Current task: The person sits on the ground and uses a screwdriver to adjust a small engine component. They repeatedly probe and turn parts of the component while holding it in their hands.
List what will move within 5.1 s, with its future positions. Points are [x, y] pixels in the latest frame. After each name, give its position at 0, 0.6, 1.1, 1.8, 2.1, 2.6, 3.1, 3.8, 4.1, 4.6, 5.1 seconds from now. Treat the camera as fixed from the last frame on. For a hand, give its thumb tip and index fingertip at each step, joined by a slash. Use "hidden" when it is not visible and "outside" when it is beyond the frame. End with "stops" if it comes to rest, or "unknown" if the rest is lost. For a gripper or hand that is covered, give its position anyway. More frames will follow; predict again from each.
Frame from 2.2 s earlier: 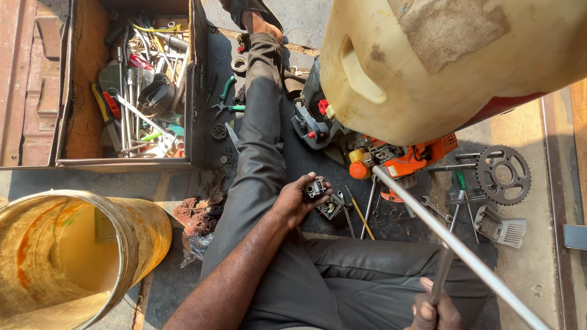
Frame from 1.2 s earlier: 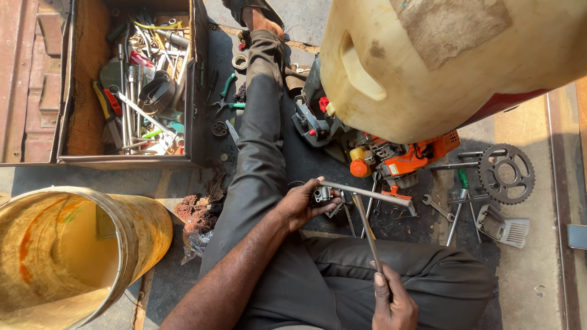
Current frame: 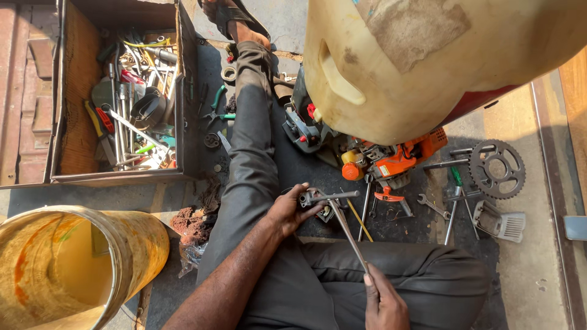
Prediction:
small metal carburetor body: [309, 198] [308, 198] [310, 202] [313, 201] [309, 201] [317, 205] [322, 209] [314, 215] [319, 226] [337, 233] [345, 239]
steel T-handle socket wrench: [349, 234] [420, 272] [405, 247] [393, 225] [383, 220] [370, 206] [384, 219] stops
small silver carburetor plate: hidden hidden hidden hidden hidden hidden hidden [357, 219] [374, 235] [384, 233] [384, 228]
left hand: [307, 183]/[318, 189] [306, 182]/[318, 189] [308, 183]/[321, 191] [312, 188]/[323, 197] [307, 189]/[314, 192] [315, 193]/[322, 198] [323, 198]/[329, 204] [318, 201]/[325, 207] [322, 197]/[328, 214] [336, 199]/[347, 209] [349, 204]/[356, 215]
right hand: [377, 278]/[379, 264] [415, 299]/[418, 279] [413, 291]/[415, 275] [398, 264]/[397, 256] [386, 237]/[388, 230] [373, 226]/[372, 221] [358, 216]/[360, 209] [370, 219]/[350, 208] [393, 233]/[360, 215] [405, 231]/[368, 210] [403, 219]/[372, 208]

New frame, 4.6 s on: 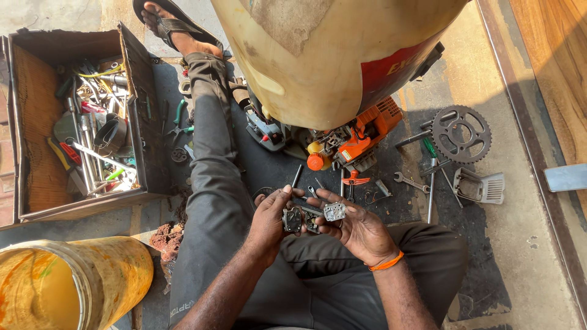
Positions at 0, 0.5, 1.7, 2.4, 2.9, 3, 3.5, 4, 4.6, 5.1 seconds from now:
small metal carburetor body: [293, 220] [301, 225] [314, 249] [318, 247] [290, 238] [290, 235] [302, 233] [305, 222] [312, 221] [312, 222]
small silver carburetor plate: [335, 212] [338, 208] [355, 259] [354, 250] [342, 229] [343, 228] [343, 226] [340, 226] stops
left hand: [285, 187]/[301, 196] [298, 190]/[311, 200] [349, 281]/[347, 237] [346, 273]/[342, 228] [274, 189]/[304, 216] [272, 184]/[303, 211] [284, 186]/[317, 214] [289, 195]/[312, 204] [302, 217]/[317, 196] [315, 229]/[325, 200]
right hand: [351, 206]/[321, 192] [353, 195]/[326, 190] [387, 239]/[345, 220] [383, 233]/[345, 216] [356, 217]/[332, 219] [357, 217]/[333, 219] [358, 214]/[335, 217] [353, 214]/[333, 219] [350, 216]/[332, 221] [349, 218]/[337, 220]

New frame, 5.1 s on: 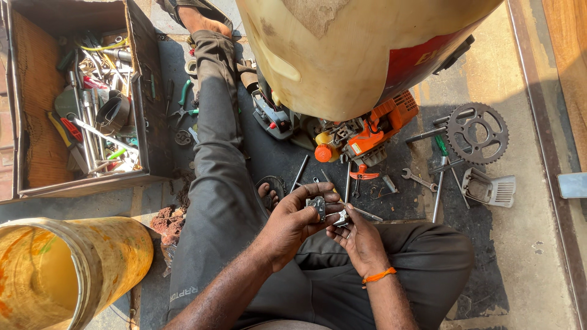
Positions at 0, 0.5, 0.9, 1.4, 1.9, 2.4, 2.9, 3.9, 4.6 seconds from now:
left hand: [318, 215]/[330, 187] [319, 215]/[333, 183] [316, 219]/[330, 181] [315, 223]/[330, 180] [324, 219]/[334, 180] [316, 216]/[328, 180] [313, 213]/[325, 179] [314, 217]/[327, 174] [318, 216]/[327, 179]

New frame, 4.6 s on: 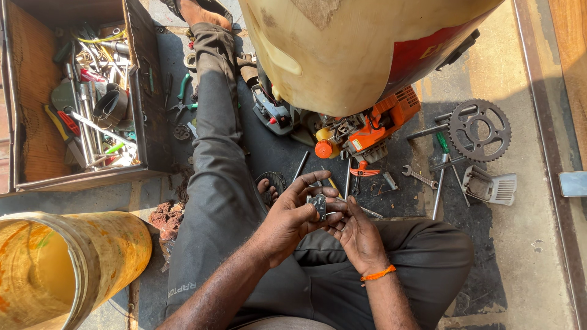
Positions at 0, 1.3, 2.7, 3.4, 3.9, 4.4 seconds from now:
small metal carburetor body: [316, 206] [306, 215] [300, 214] [273, 191] [280, 194] [284, 197]
small silver carburetor plate: hidden [330, 219] [307, 216] hidden hidden hidden
green-handled screwdriver with yellow shaft: [334, 186] [334, 186] [334, 186] [334, 186] [344, 189] [419, 205]
left hand: [319, 213]/[329, 176] [301, 217]/[315, 195] [303, 211]/[315, 203] [274, 182]/[277, 177] [283, 185]/[288, 182] [284, 187]/[296, 181]
right hand: [355, 200]/[334, 204] [330, 229]/[330, 208] [308, 235]/[312, 203] [329, 190]/[337, 180] [345, 194]/[350, 187] [436, 217]/[426, 206]

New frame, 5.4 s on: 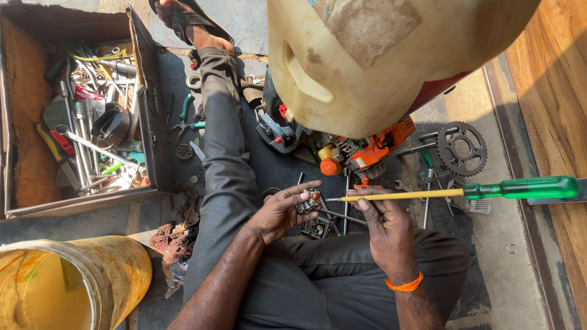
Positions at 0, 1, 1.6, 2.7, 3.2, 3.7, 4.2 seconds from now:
green-handled screwdriver with yellow shaft: [449, 192] [428, 175] [434, 176] [441, 182] [442, 181] [434, 171] [438, 177]
right hand: [362, 201]/[358, 192] [352, 196]/[348, 190] [354, 197]/[350, 191] [356, 199]/[352, 194] [355, 200]/[352, 195] [353, 197]/[352, 180] [361, 200]/[353, 187]

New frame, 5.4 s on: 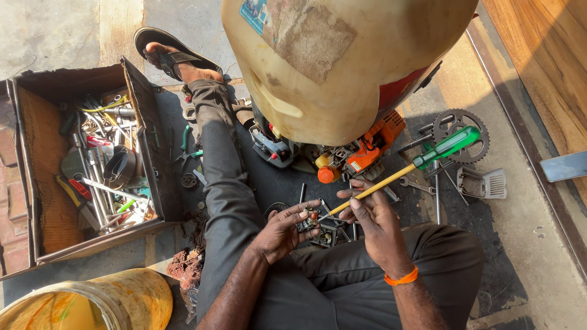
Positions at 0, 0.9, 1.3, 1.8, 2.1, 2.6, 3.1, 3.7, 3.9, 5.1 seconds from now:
small metal carburetor body: [308, 221] [310, 221] [310, 223] [308, 221] [310, 225] [312, 230] stops
green-handled screwdriver with yellow shaft: [403, 172] [397, 169] [395, 171] [407, 178] [402, 170] [389, 177] [418, 176] [423, 200] [421, 200] [416, 193]
left hand: [306, 212]/[319, 204] [307, 212]/[321, 205] [308, 214]/[321, 206] [305, 213]/[319, 205] [307, 215]/[322, 208] [309, 218]/[323, 214] [308, 222]/[326, 216] [317, 223]/[327, 217] stops
right hand: [357, 201]/[352, 184] [346, 201]/[349, 192] [345, 204]/[347, 197] [350, 206]/[347, 199] [345, 207]/[342, 198] [333, 209]/[342, 210] [358, 208]/[356, 203] [362, 212]/[360, 208] [360, 212]/[358, 208] [351, 210]/[353, 207]

